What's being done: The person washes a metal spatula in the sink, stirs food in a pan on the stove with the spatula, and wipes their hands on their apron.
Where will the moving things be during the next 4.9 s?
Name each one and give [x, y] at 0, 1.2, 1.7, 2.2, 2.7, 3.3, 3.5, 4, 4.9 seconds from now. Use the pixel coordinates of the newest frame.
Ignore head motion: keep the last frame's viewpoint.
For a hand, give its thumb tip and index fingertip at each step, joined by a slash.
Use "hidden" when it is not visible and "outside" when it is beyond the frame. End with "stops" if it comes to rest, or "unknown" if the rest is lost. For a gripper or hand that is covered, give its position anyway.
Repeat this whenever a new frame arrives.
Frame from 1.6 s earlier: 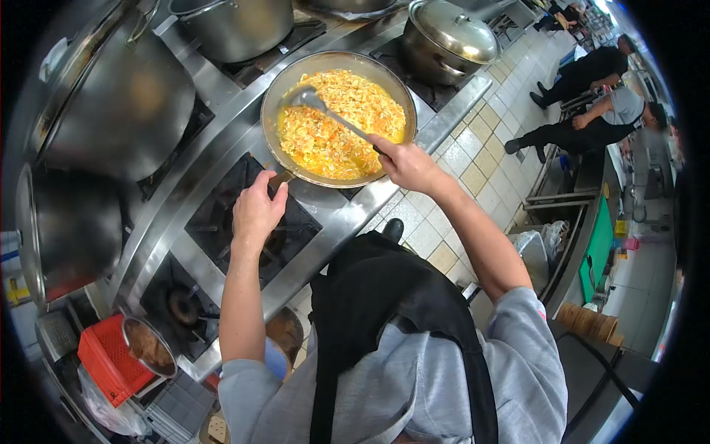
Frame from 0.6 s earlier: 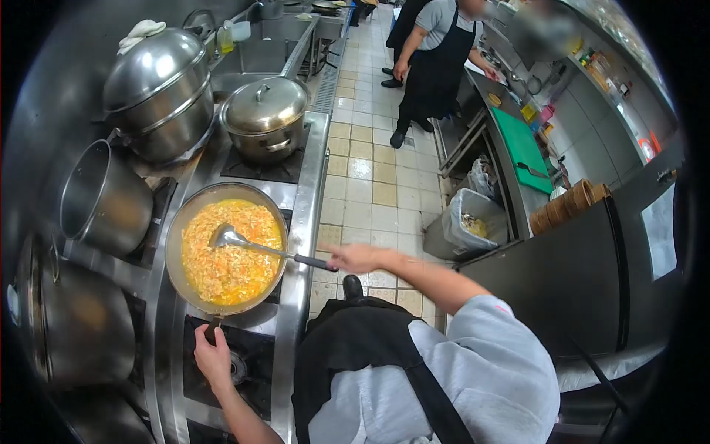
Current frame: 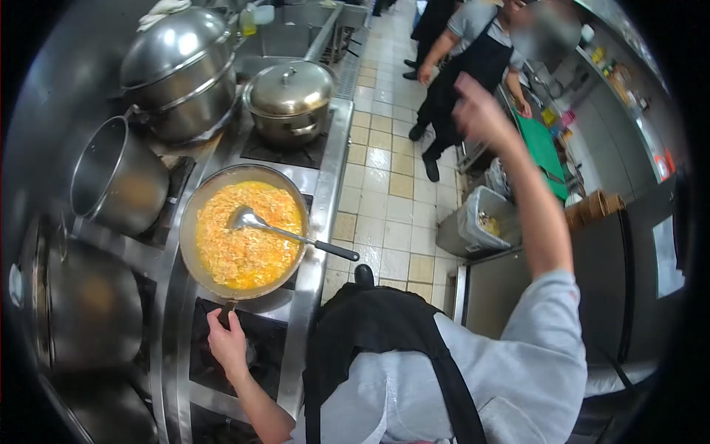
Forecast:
left hand: [231, 313]/[218, 310] [234, 313]/[220, 311] [274, 301]/[258, 271] [464, 281]/[459, 253] [517, 299]/[525, 286] [529, 352]/[531, 342] [532, 385]/[533, 375] [524, 417]/[539, 407] [551, 417]/[555, 405]
right hand: [464, 107]/[460, 80] [410, 304]/[413, 311] [473, 265]/[472, 263] [504, 296]/[499, 296] [544, 368]/[548, 366] [523, 423]/[523, 435] [528, 417]/[530, 429] [529, 422]/[531, 413] [516, 419]/[515, 403]

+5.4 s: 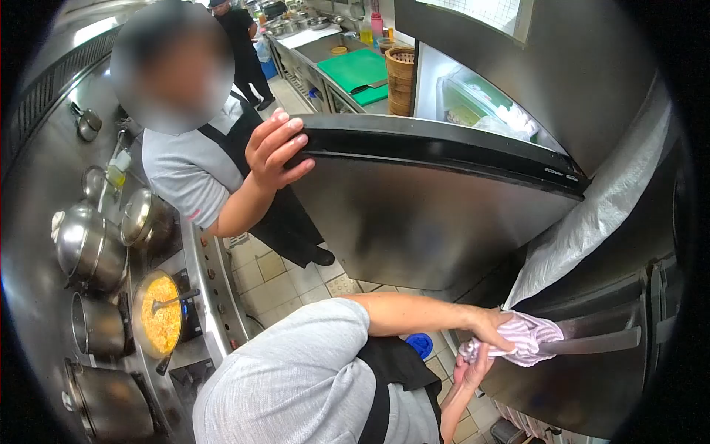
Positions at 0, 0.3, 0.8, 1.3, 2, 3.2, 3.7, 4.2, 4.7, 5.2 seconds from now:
left hand: [509, 349]/[512, 318] [504, 357]/[504, 343] [492, 333]/[514, 312] [323, 307]/[317, 310] [298, 331]/[306, 333] [349, 294]/[364, 300] [336, 328]/[326, 331] [323, 269]/[340, 273] [328, 255]/[343, 247] [288, 270]/[310, 255]
right hand: [486, 343]/[488, 337] [485, 338]/[489, 335] [463, 335]/[479, 324] [436, 370]/[444, 366] [425, 318]/[430, 312] [392, 255]/[380, 248] [384, 256]/[373, 254] [372, 244]/[357, 243] [352, 217]/[314, 217] [346, 242]/[332, 239]

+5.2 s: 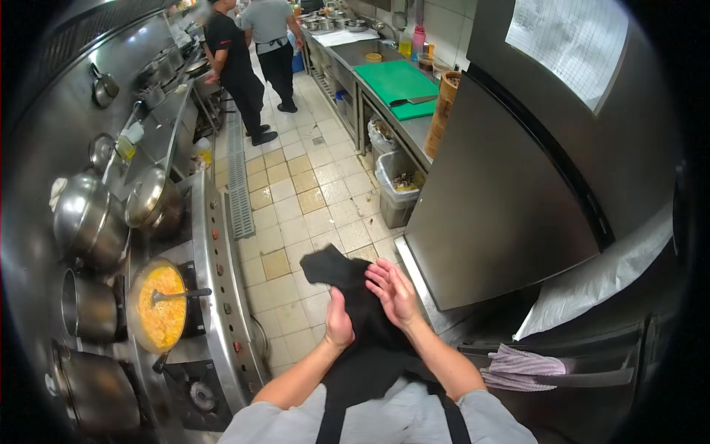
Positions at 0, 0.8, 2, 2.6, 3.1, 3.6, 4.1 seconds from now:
left hand: [335, 292]/[358, 278] [291, 213]/[295, 207] [252, 240]/[249, 252] [267, 273]/[264, 280] [252, 181]/[256, 191] [249, 182]/[251, 191] [234, 152]/[239, 162]
right hand: [395, 268]/[377, 262] [283, 220]/[284, 224] [319, 199]/[313, 191] [313, 160]/[315, 164] [314, 141]/[314, 144] [312, 96]/[311, 97] [276, 85]/[277, 88]

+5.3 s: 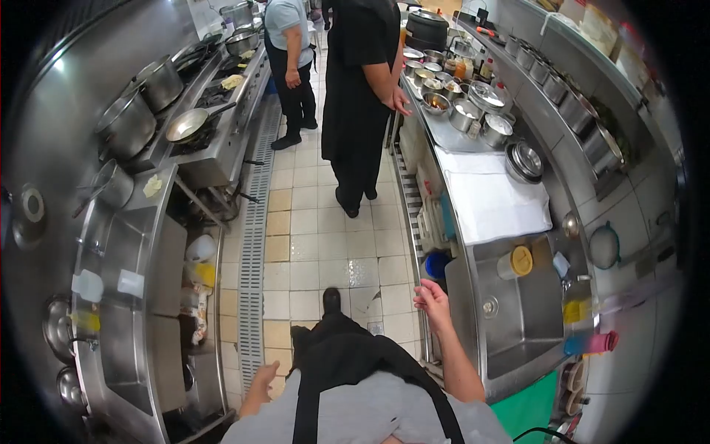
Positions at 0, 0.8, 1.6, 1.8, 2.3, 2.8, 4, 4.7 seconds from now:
left hand: [278, 361]/[274, 367] [287, 181]/[283, 185] [295, 317]/[301, 323] [290, 330]/[295, 335] [277, 328]/[280, 335] [283, 378]/[288, 385] [293, 365]/[296, 369] [366, 433]/[376, 430]
right hand: [423, 289]/[421, 281] [423, 173]/[430, 166] [469, 46]/[486, 46] [478, 49]/[484, 50] [441, 55]/[442, 54] [458, 68]/[450, 74] [375, 230]/[376, 233] [294, 279]/[296, 279]

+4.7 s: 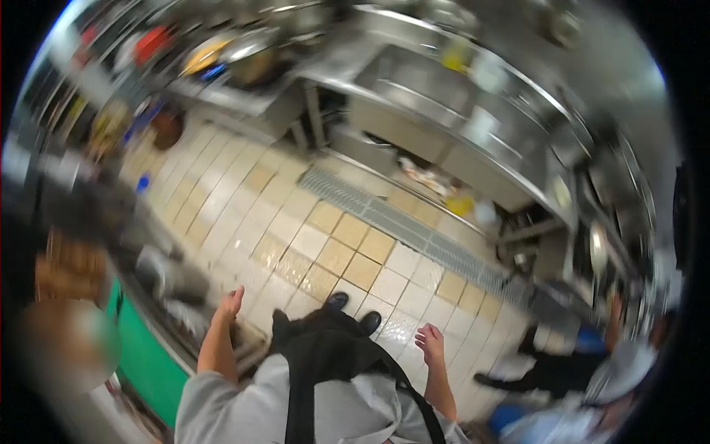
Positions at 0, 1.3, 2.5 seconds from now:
left hand: [242, 291]/[239, 296] [37, 211]/[64, 189] [99, 176]/[107, 177]
right hand: [425, 326]/[424, 324] [258, 212]/[264, 212] [180, 130]/[185, 133]

